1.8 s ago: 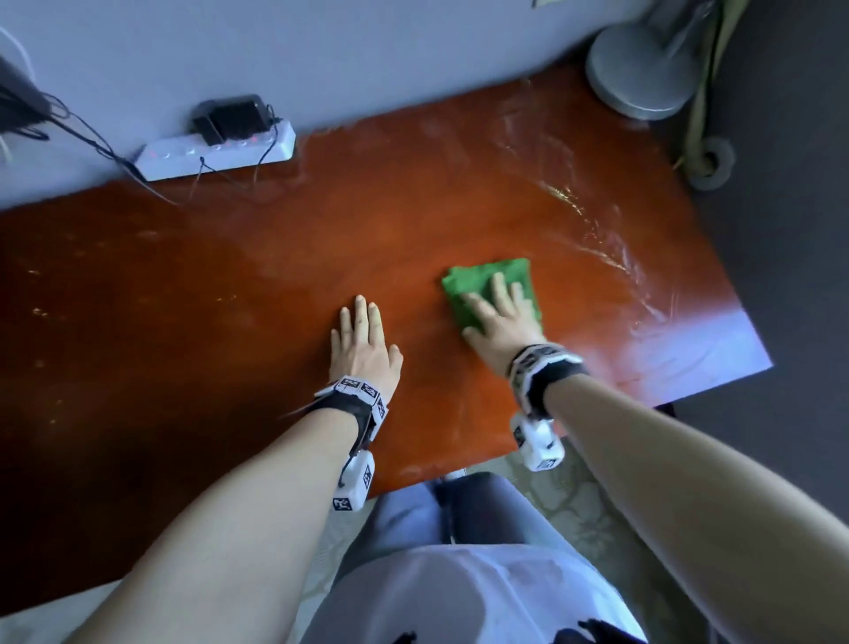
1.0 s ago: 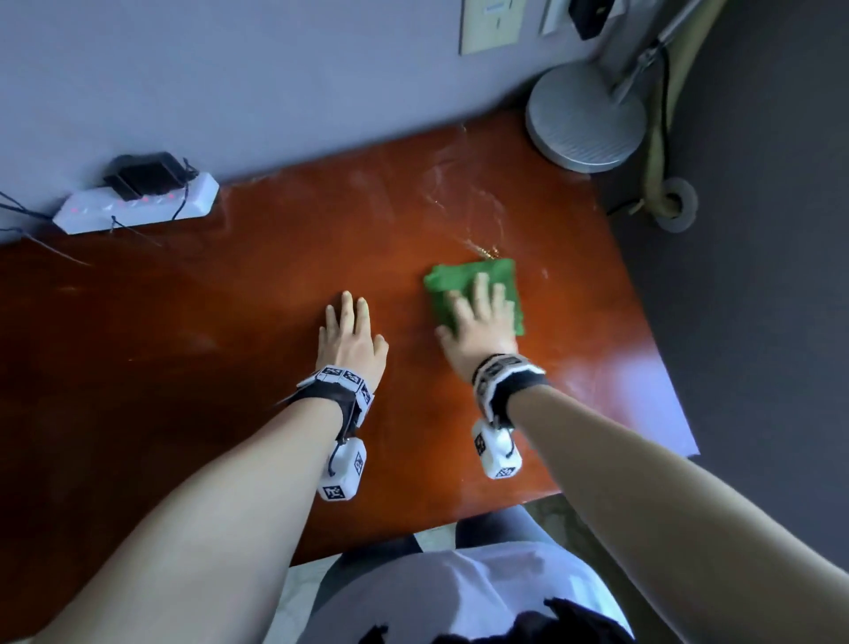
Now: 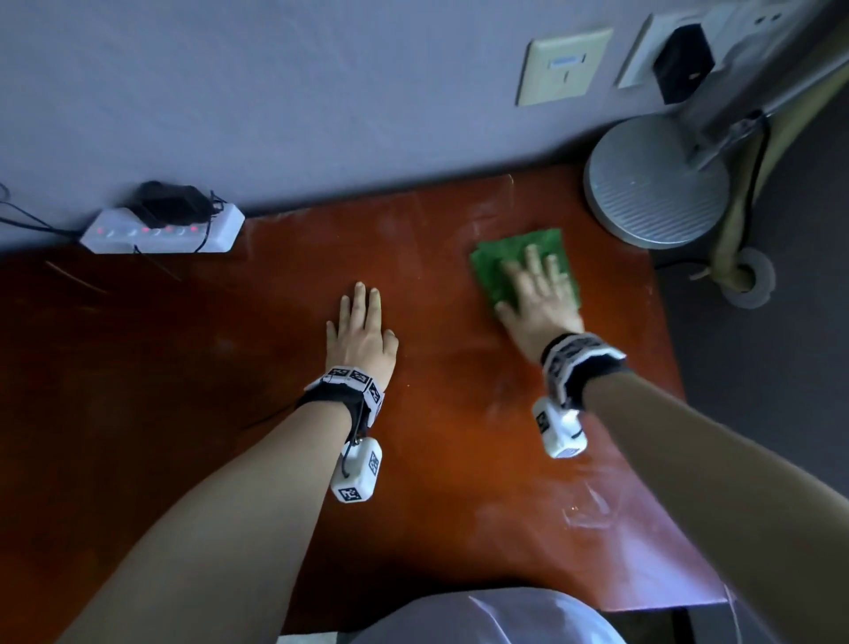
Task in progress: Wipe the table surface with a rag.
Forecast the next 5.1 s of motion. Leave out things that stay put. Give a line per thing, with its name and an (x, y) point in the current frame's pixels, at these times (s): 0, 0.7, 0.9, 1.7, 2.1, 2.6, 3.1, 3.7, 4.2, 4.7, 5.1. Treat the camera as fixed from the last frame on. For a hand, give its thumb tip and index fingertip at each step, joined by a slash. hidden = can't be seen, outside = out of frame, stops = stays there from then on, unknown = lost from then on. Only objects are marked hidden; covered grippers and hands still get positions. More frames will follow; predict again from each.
green cleaning rag: (524, 271) (536, 204) (488, 194) (462, 202) (285, 224) (350, 214) (288, 254) (291, 217) (319, 288) (508, 320) (498, 396)
left hand: (386, 330)/(372, 289) (385, 304)/(370, 263) (377, 303)/(368, 263) (333, 304)/(318, 267) (271, 320)/(253, 284) (273, 310)/(255, 280) (263, 322)/(256, 290) (258, 319)/(261, 293) (268, 322)/(262, 291) (315, 384)/(309, 343) (357, 443)/(347, 400)
right hand: (500, 305)/(508, 260) (499, 229)/(516, 190) (451, 218)/(468, 180) (426, 220)/(444, 182) (263, 257)/(259, 221) (323, 238)/(329, 201) (282, 297)/(256, 266) (281, 246)/(260, 217) (310, 334)/(293, 292) (462, 340)/(480, 294) (481, 440)/(465, 393)

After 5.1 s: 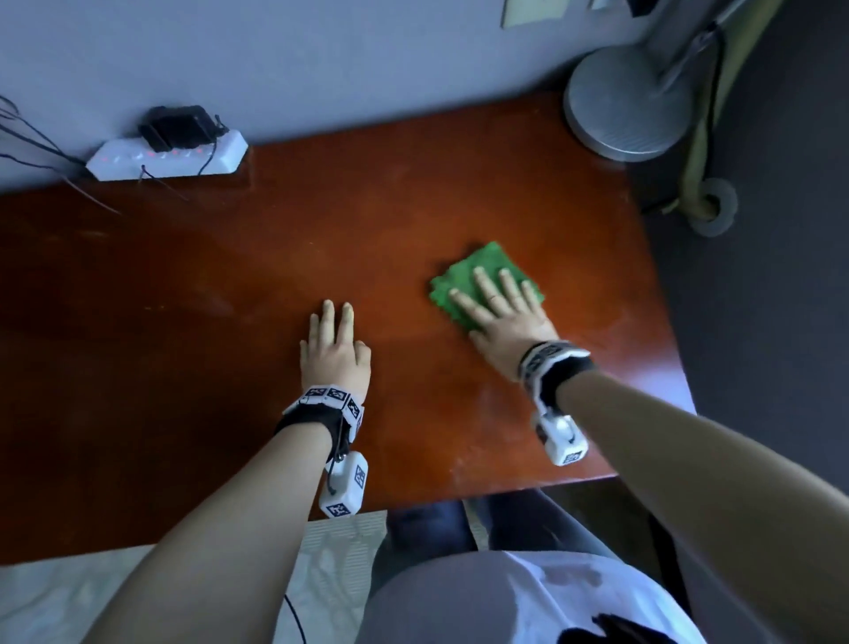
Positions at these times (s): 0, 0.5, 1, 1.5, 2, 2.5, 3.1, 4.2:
green cleaning rag: (486, 289) (539, 315) (542, 232) (617, 195) (529, 121) (535, 125) (578, 176) (434, 117)
left hand: (355, 342)/(344, 304) (452, 367)/(438, 328) (472, 312)/(456, 270) (490, 241)/(474, 203) (474, 233)/(474, 191) (479, 225)/(476, 182) (475, 219)/(474, 180) (382, 187)/(362, 159)
right hand: (471, 333)/(455, 289) (516, 360)/(507, 311) (516, 269)/(511, 227) (569, 213)/(593, 175) (494, 154)/(506, 111) (506, 149)/(516, 111) (538, 201)/(558, 159) (411, 148)/(407, 107)

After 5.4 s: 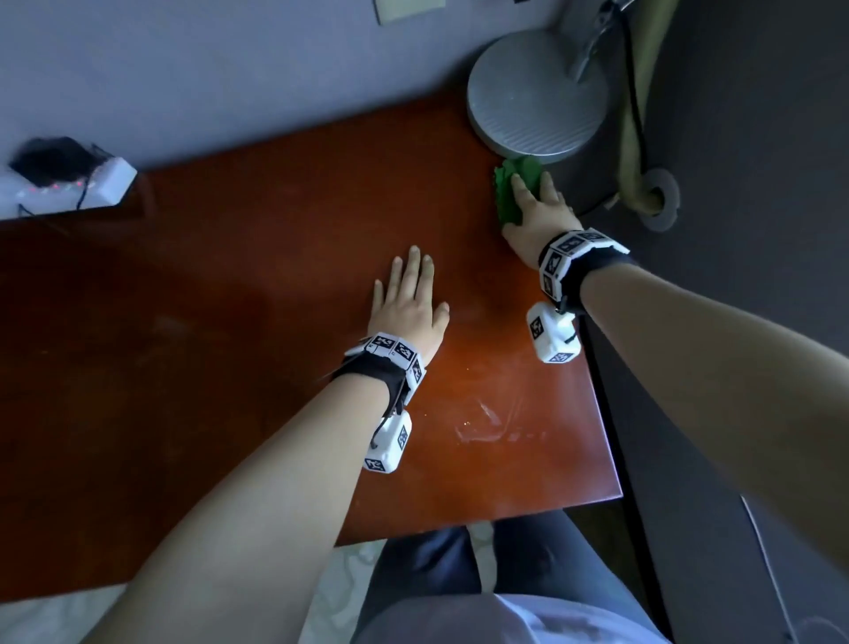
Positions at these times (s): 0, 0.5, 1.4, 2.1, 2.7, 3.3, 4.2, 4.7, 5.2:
green cleaning rag: (521, 191) (560, 314) (550, 491) (517, 393) (498, 374) (490, 450) (476, 480) (482, 426) (382, 460)
left hand: (441, 301)/(425, 257) (469, 399)/(451, 350) (496, 538)/(482, 481) (550, 420)/(539, 373) (531, 399)/(520, 352) (537, 490)/(517, 428) (531, 512)/(486, 448) (519, 452)/(508, 403) (432, 476)/(395, 430)
right hand: (509, 229)/(519, 175) (554, 358)/(553, 299) (522, 548)/(506, 481) (597, 467)/(583, 410) (579, 433)/(566, 378) (555, 445)/(566, 381) (565, 448)/(568, 380) (573, 438)/(565, 375) (591, 462)/(564, 385)

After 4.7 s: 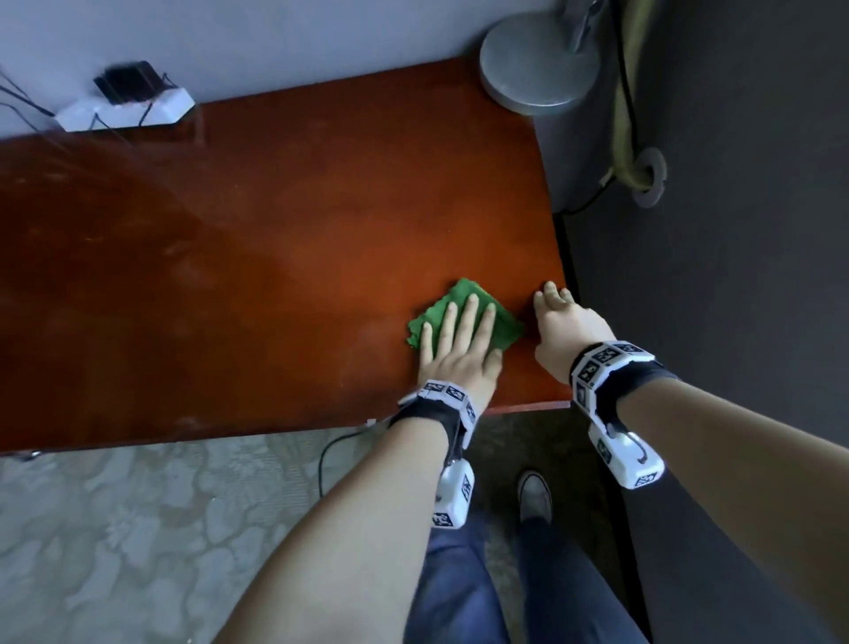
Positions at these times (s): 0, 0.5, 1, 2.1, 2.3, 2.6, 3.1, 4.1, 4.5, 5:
green cleaning rag: (464, 323) (370, 348) (305, 385) (366, 385) (404, 381) (501, 368) (325, 392) (355, 386) (401, 377) (489, 367)
left hand: (496, 347)/(490, 304) (414, 368)/(385, 322) (331, 408)/(331, 365) (383, 419)/(389, 372) (434, 414)/(427, 365) (537, 416)/(531, 364) (346, 422)/(350, 380) (371, 417)/(382, 375) (421, 413)/(432, 370) (494, 403)/(525, 366)
right hand: (546, 335)/(544, 284) (561, 359)/(543, 291) (550, 385)/(536, 318) (569, 420)/(551, 356) (566, 422)/(550, 360) (564, 417)/(553, 358) (567, 427)/(553, 362) (562, 426)/(554, 361) stops

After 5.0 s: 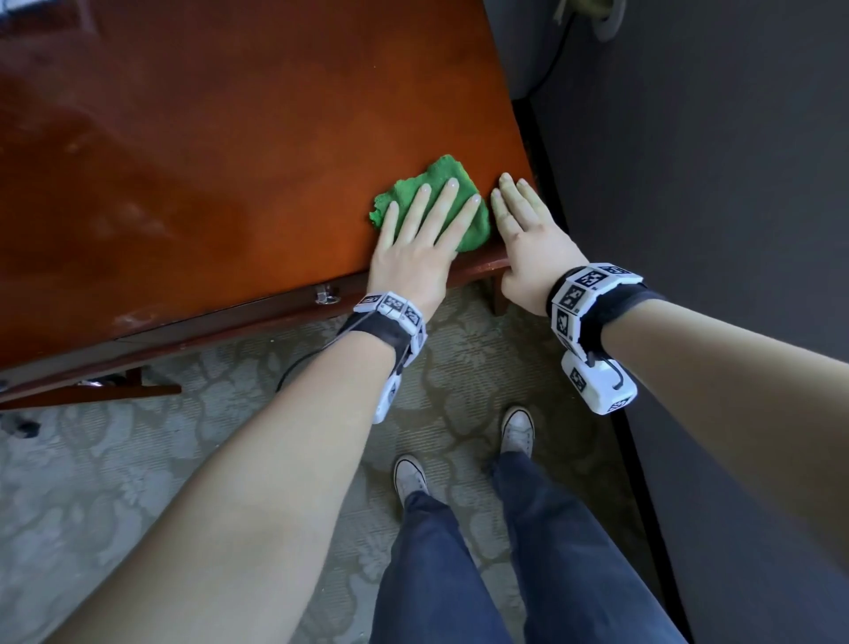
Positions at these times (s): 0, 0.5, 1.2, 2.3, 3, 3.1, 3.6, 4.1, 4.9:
green cleaning rag: (432, 207) (283, 254) (199, 278) (250, 262) (144, 291) (155, 288) (278, 251) (272, 244) (351, 123)
left hand: (446, 251)/(470, 197) (317, 291)/(310, 236) (234, 311)/(223, 264) (273, 297)/(281, 255) (182, 324)/(170, 277) (195, 322)/(183, 274) (313, 293)/(305, 239) (177, 258)/(159, 218) (172, 164)/(154, 131)
right hand: (515, 264)/(503, 189) (511, 272)/(502, 194) (377, 319)/(357, 241) (369, 333)/(362, 243) (363, 333)/(362, 242) (362, 332)/(362, 242) (350, 323)/(358, 235) (239, 300)/(258, 241) (305, 182)/(339, 119)

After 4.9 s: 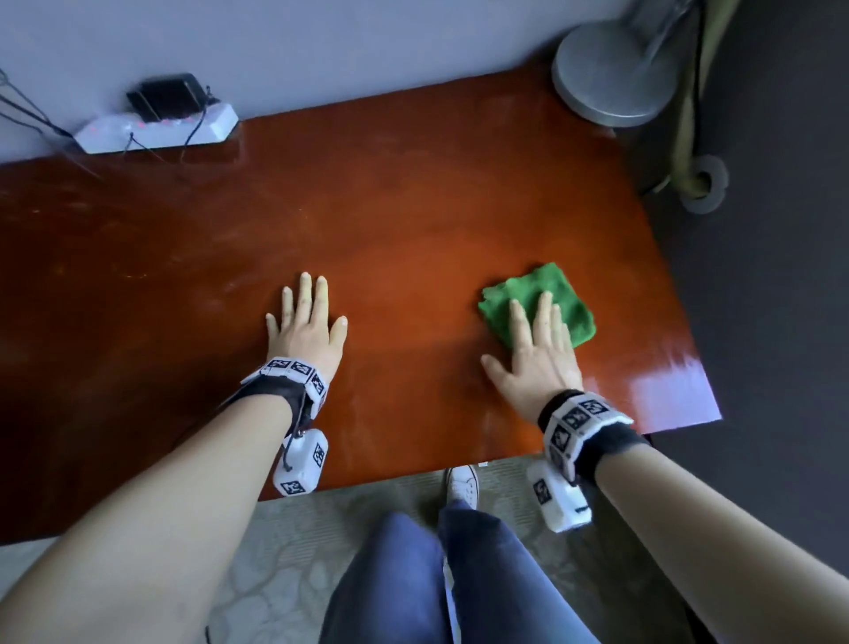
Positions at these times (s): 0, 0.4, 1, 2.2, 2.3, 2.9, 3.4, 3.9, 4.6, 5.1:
green cleaning rag: (539, 309) (517, 240) (505, 184) (328, 209) (347, 162) (278, 189) (268, 148) (258, 154) (231, 174) (290, 305)
left hand: (340, 317)/(321, 281) (333, 306)/(318, 266) (301, 269)/(309, 230) (293, 212)/(299, 178) (292, 213)/(297, 179) (265, 204)/(251, 163) (298, 163)/(284, 126) (291, 159)/(266, 126) (264, 175)/(234, 148) (324, 334)/(312, 288)
right hand: (485, 356)/(520, 300) (459, 288)/(506, 233) (460, 212)/(501, 175) (318, 256)/(316, 205) (333, 205)/(336, 161) (301, 202)/(288, 147) (354, 181)/(358, 139) stops

